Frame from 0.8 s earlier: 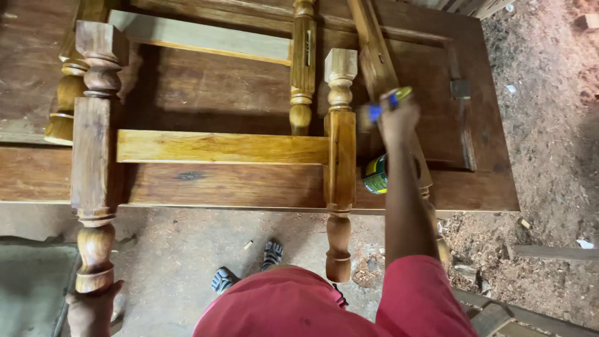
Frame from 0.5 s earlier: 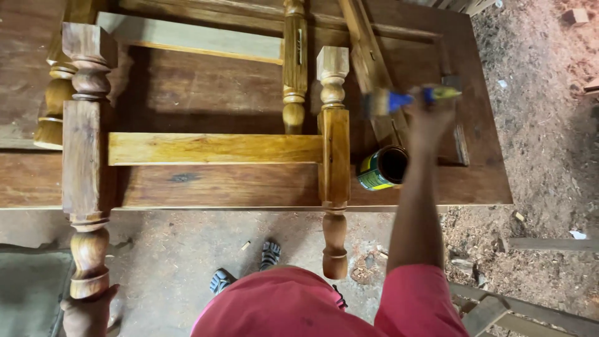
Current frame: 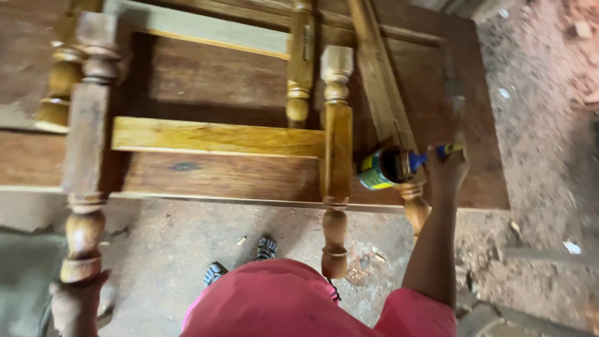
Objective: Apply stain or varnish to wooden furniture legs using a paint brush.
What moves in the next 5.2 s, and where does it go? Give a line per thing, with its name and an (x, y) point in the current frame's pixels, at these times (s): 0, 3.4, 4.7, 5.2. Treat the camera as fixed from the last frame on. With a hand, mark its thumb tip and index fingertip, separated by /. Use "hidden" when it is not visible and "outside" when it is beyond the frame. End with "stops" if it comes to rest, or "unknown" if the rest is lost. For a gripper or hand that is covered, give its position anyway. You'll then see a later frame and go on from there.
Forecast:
paint brush with blue and yellow handle: (423, 158) (420, 153) (433, 154) (435, 156)
right hand: (431, 149)/(443, 152) (424, 152)/(435, 156) (456, 157)/(454, 161) (462, 165)/(456, 168)

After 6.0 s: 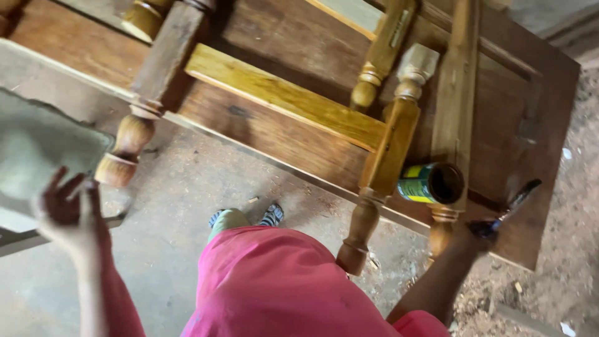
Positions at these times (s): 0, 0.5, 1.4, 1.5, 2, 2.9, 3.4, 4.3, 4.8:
paint brush with blue and yellow handle: (501, 217) (510, 191) (493, 193) (495, 193) (527, 205) (327, 122) (297, 123) (282, 70) (218, 52)
left hand: (91, 182)/(62, 170) (122, 178)/(103, 170) (133, 168)/(111, 152) (134, 167)/(106, 152) (132, 172)/(124, 157) (166, 118)/(156, 89) (204, 107)/(195, 68) (202, 76)/(186, 45) (160, 164)/(145, 152)
right hand: (496, 229)/(497, 225) (527, 189)/(524, 194) (495, 185)/(501, 190) (498, 187)/(503, 191) (541, 195)/(536, 209) (341, 120)/(344, 122) (312, 128)/(303, 124) (296, 63)/(298, 66) (219, 47)/(226, 41)

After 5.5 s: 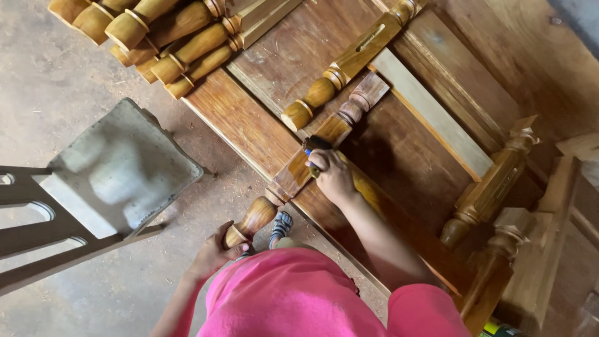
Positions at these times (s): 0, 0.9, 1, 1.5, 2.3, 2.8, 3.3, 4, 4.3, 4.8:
paint brush with blue and yellow handle: (312, 156) (305, 154) (287, 177) (308, 170) (285, 139) (322, 144) (364, 154) (379, 142) (353, 178) (364, 157)
right hand: (309, 161)/(314, 161) (295, 161)/(297, 158) (288, 188)/(276, 183) (306, 167)/(311, 161) (276, 138)/(284, 132) (320, 133)/(328, 127) (356, 153)/(366, 151) (385, 135)/(390, 139) (355, 174)/(363, 175) (366, 156)/(372, 160)

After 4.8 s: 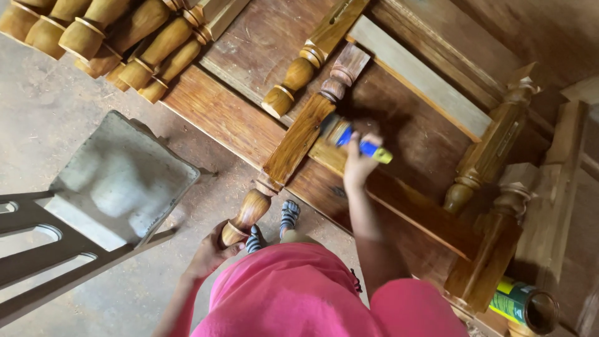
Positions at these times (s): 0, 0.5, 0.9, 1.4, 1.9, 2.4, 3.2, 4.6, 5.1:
paint brush with blue and yellow handle: (353, 139) (322, 192) (330, 178) (338, 169) (310, 207) (302, 216) (284, 202) (220, 150) (243, 158)
left hand: (242, 249)/(231, 222) (246, 250)/(233, 219) (241, 253)/(228, 222) (236, 254)/(224, 224) (234, 254)/(222, 224) (223, 262)/(213, 232) (207, 263)/(199, 234) (183, 280)/(173, 264) (227, 234)/(227, 212)
right hand: (355, 138)/(362, 141) (321, 184)/(331, 190) (331, 169)/(339, 177) (345, 161)/(352, 169) (311, 203)/(321, 208) (300, 211)/(310, 220) (276, 206)/(282, 208) (221, 156)/(231, 155) (229, 168)/(245, 164)

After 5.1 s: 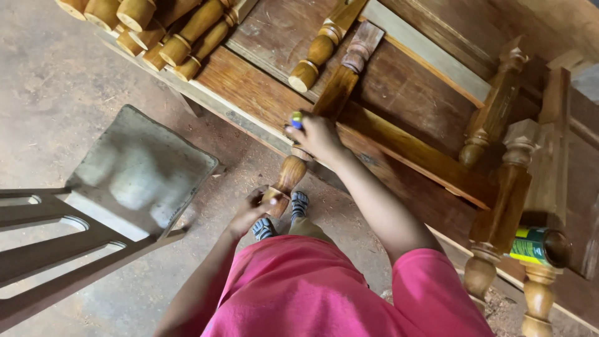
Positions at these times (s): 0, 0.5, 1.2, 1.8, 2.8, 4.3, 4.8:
paint brush with blue and yellow handle: (297, 123) (302, 133) (332, 156) (355, 172) (356, 156) (296, 203) (255, 195)
left hand: (276, 202)/(269, 186) (283, 212)/(274, 197) (281, 213)/(272, 202) (281, 214)/(267, 205) (281, 218)/(263, 207) (253, 205)/(258, 209) (269, 203)/(273, 207)
right hand: (285, 132)/(297, 129) (291, 139)/(296, 132) (328, 157)/(338, 153) (353, 170)/(363, 169) (363, 156)/(367, 159) (309, 203)/(304, 204) (282, 219)/(281, 218)

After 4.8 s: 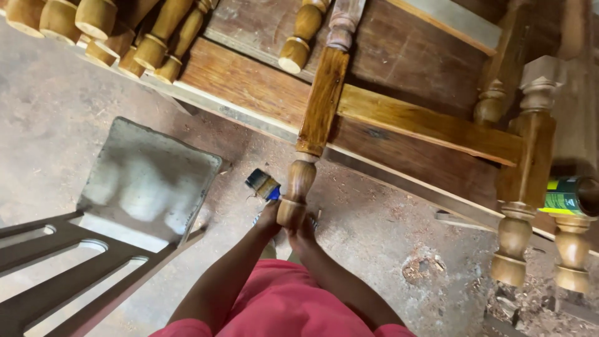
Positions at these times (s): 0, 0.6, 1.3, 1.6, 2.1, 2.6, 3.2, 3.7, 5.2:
paint brush with blue and yellow handle: (271, 192) (270, 166) (278, 147) (272, 147) (267, 141) (266, 132) (266, 165) (268, 140) (266, 153)
left hand: (286, 198)/(290, 200) (260, 166)/(258, 179) (276, 138)/(268, 150) (269, 137)/(260, 149) (265, 132)/(256, 137) (264, 125)/(251, 130) (260, 167)/(261, 169) (259, 144)/(264, 131) (265, 156)/(265, 157)
right hand: (301, 210)/(300, 209) (299, 193)/(307, 192) (319, 204)/(329, 203) (327, 211)/(339, 211) (328, 216)/(342, 215) (329, 218)/(344, 217) (328, 226)/(332, 220) (330, 232)/(336, 225) (324, 220)/(328, 219)

